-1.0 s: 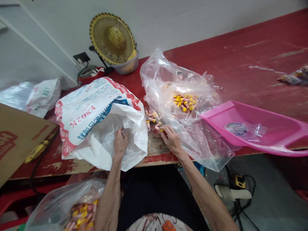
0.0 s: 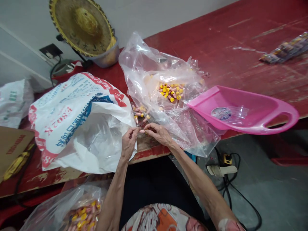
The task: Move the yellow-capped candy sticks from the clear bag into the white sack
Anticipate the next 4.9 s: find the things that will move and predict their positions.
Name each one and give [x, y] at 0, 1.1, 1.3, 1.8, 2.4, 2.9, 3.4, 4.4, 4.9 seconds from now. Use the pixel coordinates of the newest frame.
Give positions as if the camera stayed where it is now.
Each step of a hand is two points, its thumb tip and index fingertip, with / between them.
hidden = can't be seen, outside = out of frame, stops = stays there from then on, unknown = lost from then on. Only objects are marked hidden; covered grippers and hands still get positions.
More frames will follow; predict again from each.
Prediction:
yellow-capped pink candy stick: hidden hidden hidden hidden [173, 96] [152, 124] stops
right hand: [144, 130]/[144, 130] [154, 123]/[150, 121] [154, 123]/[150, 122] [171, 110]/[166, 107] [171, 96]/[170, 95] [150, 125]/[147, 124] [151, 125]/[148, 125] stops

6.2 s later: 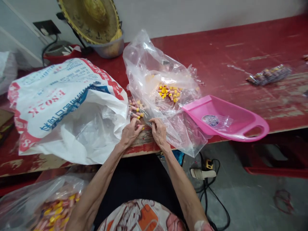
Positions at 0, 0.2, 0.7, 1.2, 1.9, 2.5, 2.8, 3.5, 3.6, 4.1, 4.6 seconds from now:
yellow-capped pink candy stick: [141, 128] hidden hidden hidden [132, 125] [136, 130] [137, 129] [137, 131] [137, 130] [137, 128] [137, 126]
left hand: [142, 125]/[140, 125] [142, 129]/[140, 128] [144, 129]/[141, 128] [138, 124]/[135, 124] [133, 120]/[130, 113] [139, 120]/[135, 119] [140, 121]/[139, 120] [138, 121]/[137, 120] [139, 122]/[138, 121] [139, 118]/[139, 115] [138, 121]/[137, 119]
right hand: [153, 122]/[148, 122] [152, 123]/[147, 122] [152, 123]/[147, 123] [152, 123]/[147, 123] [137, 120]/[134, 118] [143, 122]/[138, 116] [148, 119]/[143, 115] stops

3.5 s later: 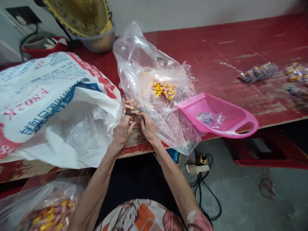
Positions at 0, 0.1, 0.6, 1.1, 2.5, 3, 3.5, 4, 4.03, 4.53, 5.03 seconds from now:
left hand: [133, 121]/[131, 120] [134, 122]/[133, 121] [133, 118]/[133, 114] [133, 121]/[131, 119] [130, 122]/[131, 118] [131, 122]/[133, 115] [134, 124]/[135, 117] [133, 123]/[134, 117] [133, 123]/[133, 118] [134, 125]/[134, 120] [135, 126]/[133, 123]

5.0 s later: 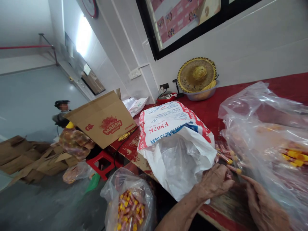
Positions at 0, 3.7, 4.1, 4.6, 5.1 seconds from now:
right hand: [244, 186]/[242, 176] [244, 191]/[239, 186] stops

